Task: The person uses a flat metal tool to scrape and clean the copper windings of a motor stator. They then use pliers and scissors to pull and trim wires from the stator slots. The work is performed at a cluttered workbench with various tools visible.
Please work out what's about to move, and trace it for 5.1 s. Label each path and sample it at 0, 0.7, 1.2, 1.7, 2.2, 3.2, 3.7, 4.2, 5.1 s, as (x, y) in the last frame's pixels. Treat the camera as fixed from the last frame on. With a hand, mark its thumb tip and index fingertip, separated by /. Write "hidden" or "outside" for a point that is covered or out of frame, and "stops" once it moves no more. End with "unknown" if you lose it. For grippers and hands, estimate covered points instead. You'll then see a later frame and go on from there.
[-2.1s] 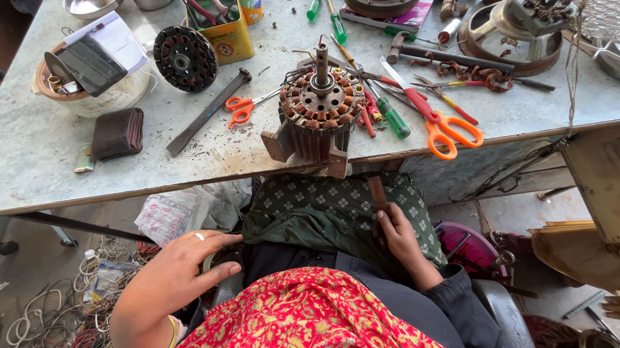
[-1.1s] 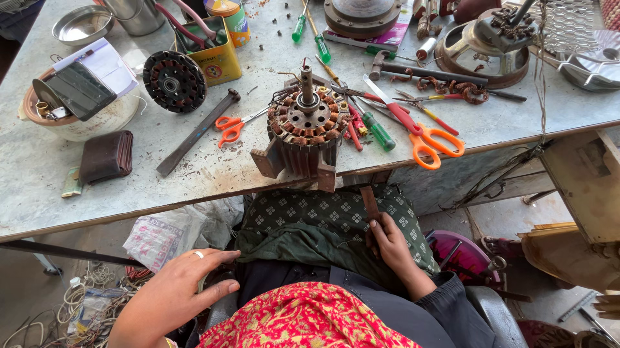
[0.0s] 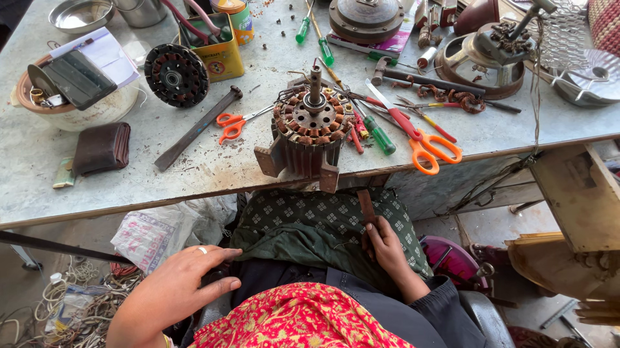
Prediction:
left hand: (236, 283)/(237, 250) (235, 283)/(236, 249) (235, 283)/(238, 249) (236, 284)/(238, 250) (236, 283)/(239, 250) (240, 284)/(242, 252) (240, 284)/(242, 252) (241, 284)/(244, 252) (251, 291)/(250, 222)

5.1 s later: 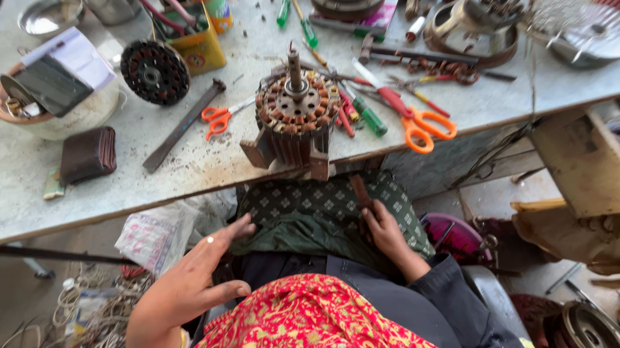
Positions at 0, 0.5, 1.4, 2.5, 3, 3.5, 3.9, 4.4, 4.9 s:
flat rusty metal tool: (361, 193) (359, 197) (358, 196) (359, 195) (361, 195) (355, 147) (329, 115) (329, 113) (338, 103)
copper-wound stator with shaft: (297, 101) (297, 101) (297, 101) (297, 101) (297, 101) (297, 101) (300, 109) (302, 113) (301, 108)
left hand: (247, 288)/(242, 219) (254, 286)/(252, 225) (256, 285)/(258, 232) (259, 286)/(260, 233) (262, 238)/(261, 192) (312, 83)/(290, 41) (315, 67)/(300, 94) (312, 66)/(297, 96) (307, 64)/(293, 98)
right hand: (363, 212)/(361, 212) (361, 214)/(361, 217) (361, 213)/(361, 216) (362, 212)/(359, 213) (365, 211)/(361, 211) (364, 171)/(359, 168) (338, 137)/(341, 134) (339, 137)/(344, 131) (347, 130)/(350, 130)

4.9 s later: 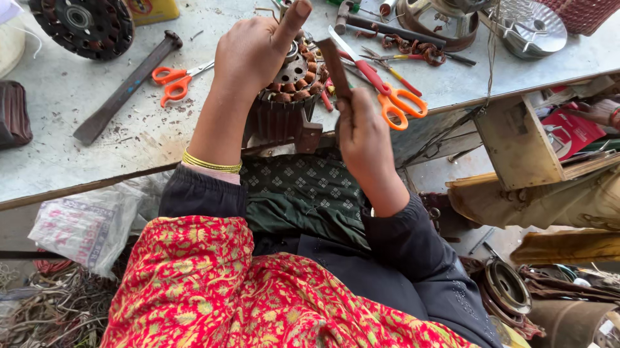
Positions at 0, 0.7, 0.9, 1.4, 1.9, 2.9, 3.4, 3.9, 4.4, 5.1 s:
flat rusty metal tool: (335, 70) (327, 96) (328, 77) (324, 79) (329, 93) (342, 140) (331, 92) (324, 82) (332, 105) (394, 107)
left hand: (303, 14)/(274, 60) (296, 10)/(282, 44) (297, 11)/(279, 48) (301, 17)/(296, 36) unknown
right hand: (343, 103)/(347, 103) (336, 124)/(342, 120) (336, 112)/(343, 109) (332, 112)/(337, 102) (338, 122)/(343, 114) (344, 153)/(349, 143) (342, 122)/(348, 114) (344, 119)/(347, 100) (347, 138)/(353, 130) (385, 133)/(383, 116)

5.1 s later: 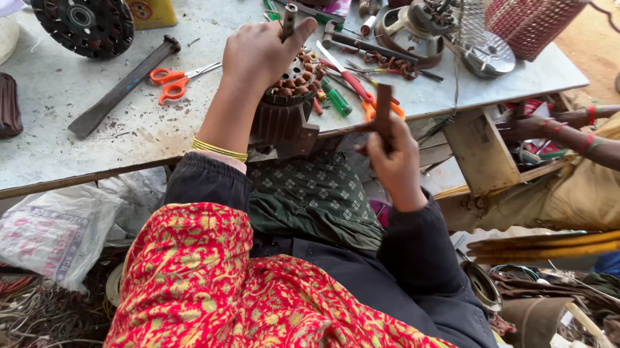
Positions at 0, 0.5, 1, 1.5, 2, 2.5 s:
flat rusty metal tool: (384, 114) (332, 89) (319, 77) (317, 81) (336, 99) (354, 157)
left hand: (316, 29)/(281, 49) (316, 31)/(289, 45) (309, 29)/(290, 39) unknown
right hand: (376, 136)/(374, 122) (343, 110)/(342, 90) (343, 104)/(319, 60) (346, 125)/(320, 77) (340, 118)/(347, 80) (362, 158)/(367, 158)

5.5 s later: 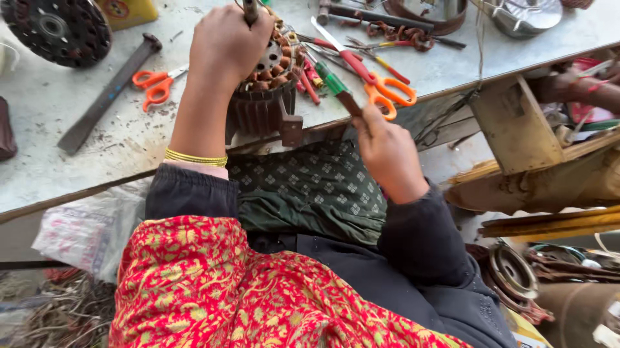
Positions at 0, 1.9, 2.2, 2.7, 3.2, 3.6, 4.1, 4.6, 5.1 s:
flat rusty metal tool: (351, 105) hidden (286, 74) (272, 70) (263, 89) (285, 79) (310, 91) (293, 79) (294, 71)
copper-wound stator with shaft: (268, 61) (255, 74) (229, 60) (229, 64) (229, 67) (229, 70) (255, 73) stops
left hand: (261, 11)/(253, 33) (246, 26)/(239, 31) (237, 16)/(233, 34) unknown
right hand: (357, 119)/(365, 117) (312, 109)/(307, 90) (298, 96)/(295, 85) (286, 100)/(287, 86) (275, 113)/(273, 101) (292, 107)/(289, 94) (316, 107)/(320, 103) (312, 99)/(316, 96) (302, 82)/(311, 86)

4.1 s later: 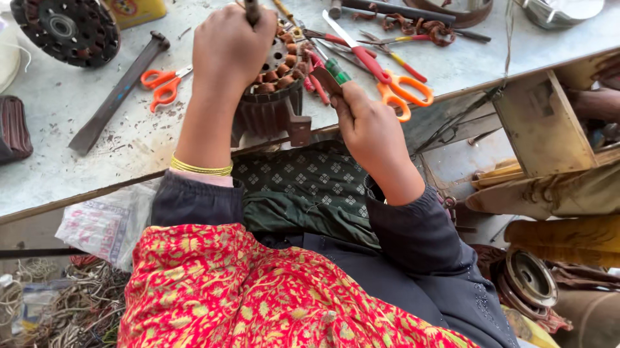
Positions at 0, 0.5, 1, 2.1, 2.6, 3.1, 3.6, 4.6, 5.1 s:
flat rusty metal tool: (328, 83) (311, 70) (312, 62) (314, 79) (361, 140) (345, 148) (347, 137) (314, 79) (323, 92)
left hand: (264, 10)/(251, 40) (268, 8)/(257, 39) (266, 9)/(258, 45) (265, 11)/(259, 47) (269, 12)/(258, 40) (278, 25)/(289, 24) (279, 27)/(292, 27) (276, 14)/(264, 45) (286, 21)/(272, 53)
right hand: (334, 100)/(339, 96) (330, 92)/(335, 88) (320, 73)/(330, 77) (336, 101)/(337, 96) (362, 146)/(367, 151) (349, 161)/(351, 160) (350, 149)/(347, 136) (328, 103)/(331, 95) (331, 109)/(328, 110)

